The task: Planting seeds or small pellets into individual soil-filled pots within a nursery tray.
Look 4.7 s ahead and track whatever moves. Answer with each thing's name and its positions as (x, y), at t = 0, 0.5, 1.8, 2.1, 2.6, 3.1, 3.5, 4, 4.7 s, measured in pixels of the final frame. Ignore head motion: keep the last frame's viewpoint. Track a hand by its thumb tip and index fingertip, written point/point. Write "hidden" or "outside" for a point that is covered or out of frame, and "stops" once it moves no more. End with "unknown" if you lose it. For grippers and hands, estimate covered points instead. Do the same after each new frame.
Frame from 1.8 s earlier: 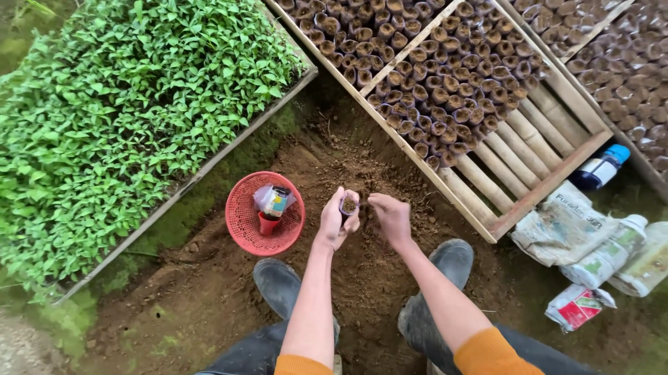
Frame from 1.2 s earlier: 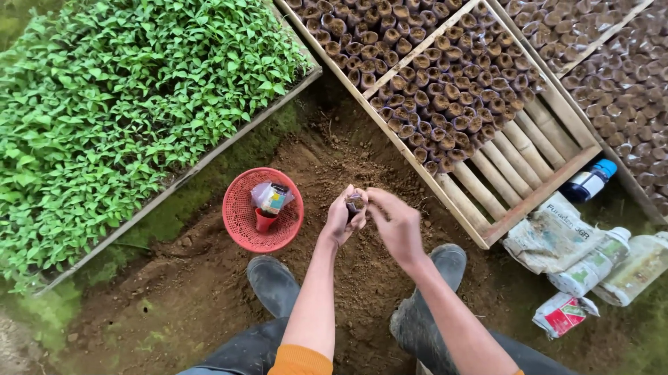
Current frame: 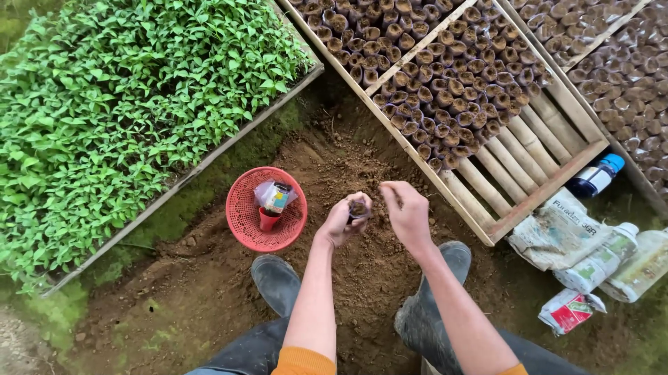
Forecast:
small soil-filled polybag: (358, 209) (347, 206) (342, 207) (345, 209) (349, 209) (357, 206) (346, 207) stops
left hand: (363, 193)/(371, 206) (340, 186)/(359, 200) (333, 190)/(353, 201) (336, 191)/(356, 202) (341, 191)/(361, 202) (351, 187)/(369, 199) (338, 191)/(356, 202) (344, 189)/(361, 200) (346, 192)/(355, 204)
right hand: (384, 189)/(380, 187) (372, 211)/(362, 207) (366, 204)/(366, 208) (367, 199)/(368, 211) (365, 198)/(363, 196) (365, 210)/(359, 201) (362, 210)/(357, 198) (366, 204)/(367, 201) (363, 204)/(357, 200)

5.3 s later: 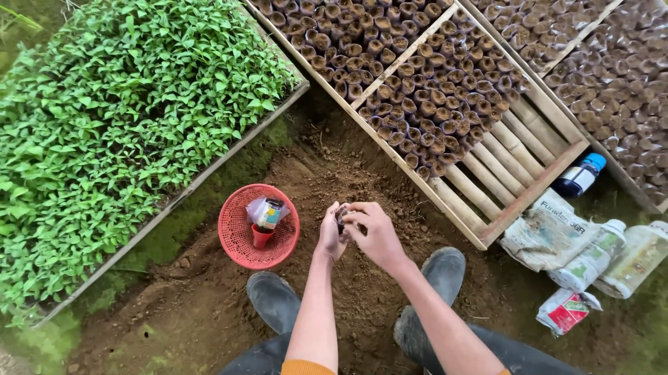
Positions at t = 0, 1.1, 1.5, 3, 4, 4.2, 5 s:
left hand: (335, 200)/(352, 211) (352, 201)/(359, 218) (332, 197)/(346, 212) (336, 199)/(350, 210) (351, 201)/(357, 213) (347, 198)/(357, 211) (340, 200)/(350, 210)
right hand: (346, 228)/(344, 221) (355, 208)/(356, 209) (354, 228)/(343, 215) (361, 215)/(361, 210) (359, 214)/(355, 210) (351, 228)/(349, 221) (368, 217)/(367, 202)

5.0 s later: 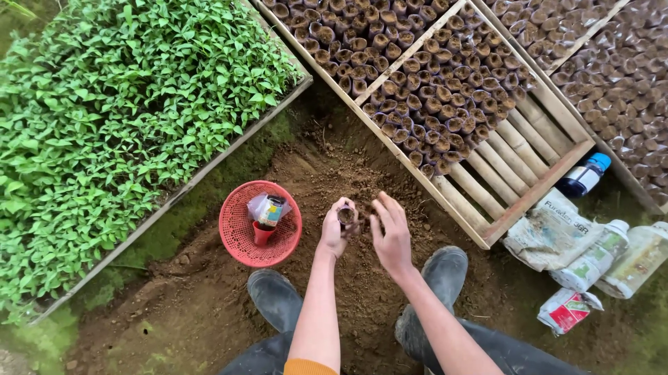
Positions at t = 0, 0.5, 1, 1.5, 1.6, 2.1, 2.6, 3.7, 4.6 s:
right hand: (372, 216)/(371, 201) (373, 213)/(370, 208) (382, 219)/(381, 211) (378, 217)/(372, 225) (374, 216)/(370, 228) (362, 226)/(356, 216) (348, 229)/(352, 213) (372, 214)/(369, 206) (368, 226)/(368, 211)

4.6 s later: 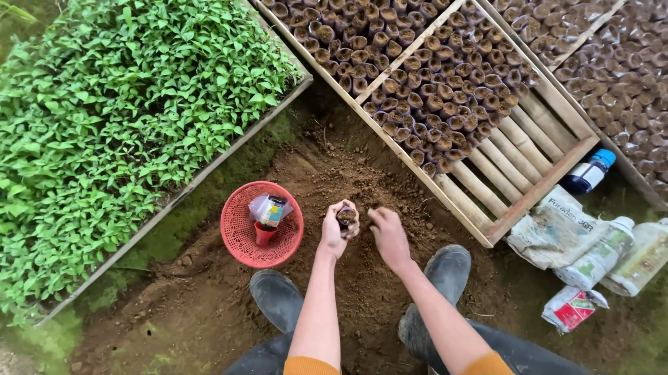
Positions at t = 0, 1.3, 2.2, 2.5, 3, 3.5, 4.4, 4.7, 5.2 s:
small soil-filled polybag: (347, 218) (346, 219) (341, 220) (347, 218) (350, 215) (363, 227) (375, 223) (381, 215) (383, 216)
left hand: (343, 201)/(354, 209) (342, 204)/(353, 210) (338, 204)/(348, 211) (344, 205)/(354, 211) (344, 203)/(354, 209) (356, 217)/(368, 222) (371, 205)/(386, 215) (375, 195)/(391, 205) (375, 198)/(390, 205)
right hand: (370, 226)/(369, 211) (347, 227)/(349, 215) (344, 223)/(339, 217) (345, 238)/(348, 220) (350, 233)/(352, 213) (367, 250)/(361, 225) (391, 243)/(384, 222) (387, 247)/(385, 217) (388, 235)/(388, 210)

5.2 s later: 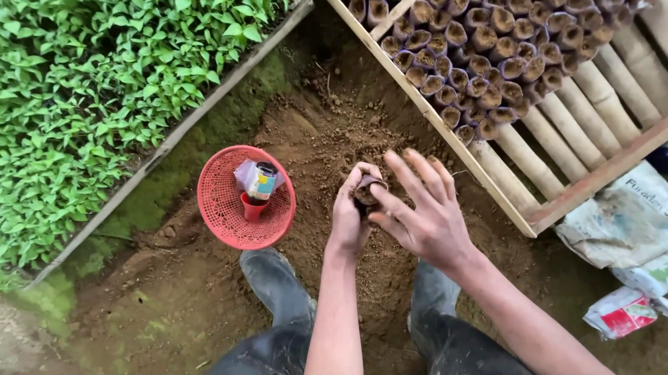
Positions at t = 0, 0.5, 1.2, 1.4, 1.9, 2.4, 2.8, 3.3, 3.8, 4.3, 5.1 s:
small soil-filled polybag: (367, 193) (363, 196) (357, 200) (360, 201) (361, 197) (359, 203) (355, 203) (354, 203) (353, 190) stops
left hand: (357, 170)/(377, 179) (345, 173)/(366, 179) (338, 177)/(364, 189) (337, 178)/(368, 192) (344, 185)/(365, 183) (346, 182)/(363, 186) (338, 182)/(359, 189) (336, 182)/(357, 190) (334, 170)/(357, 180) (338, 165)/(362, 177) (335, 169)/(362, 182)
right hand: (369, 218)/(370, 187) (367, 214)/(364, 198) (357, 231)/(349, 196) (356, 235)/(345, 199) (360, 223)/(358, 195) (367, 216)/(361, 213) (357, 232)/(357, 204) (360, 236)/(352, 201) (361, 228)/(352, 190) (360, 228)/(352, 192) (359, 232)/(344, 195)

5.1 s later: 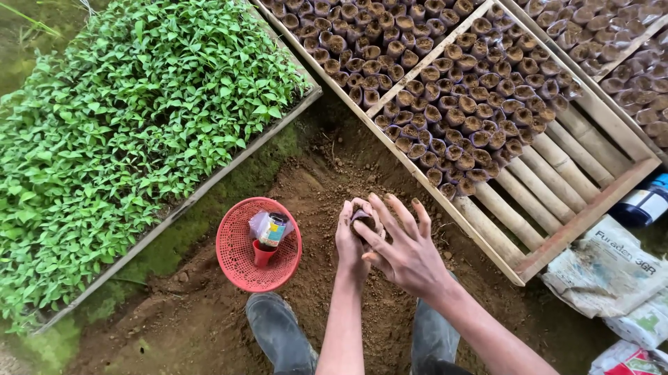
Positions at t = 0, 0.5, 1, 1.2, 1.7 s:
small soil-filled polybag: (362, 224) (366, 229) (373, 245) (378, 244) (483, 204)
left hand: (344, 203)/(368, 215) (350, 203)/(373, 216) (353, 204)/(398, 221) (356, 201)/(406, 221) (343, 214)/(345, 213)
right hand: (364, 258)/(352, 224) (365, 250)/(361, 209) (372, 248)/(366, 232) (376, 246)/(372, 233) (470, 200)/(477, 190)

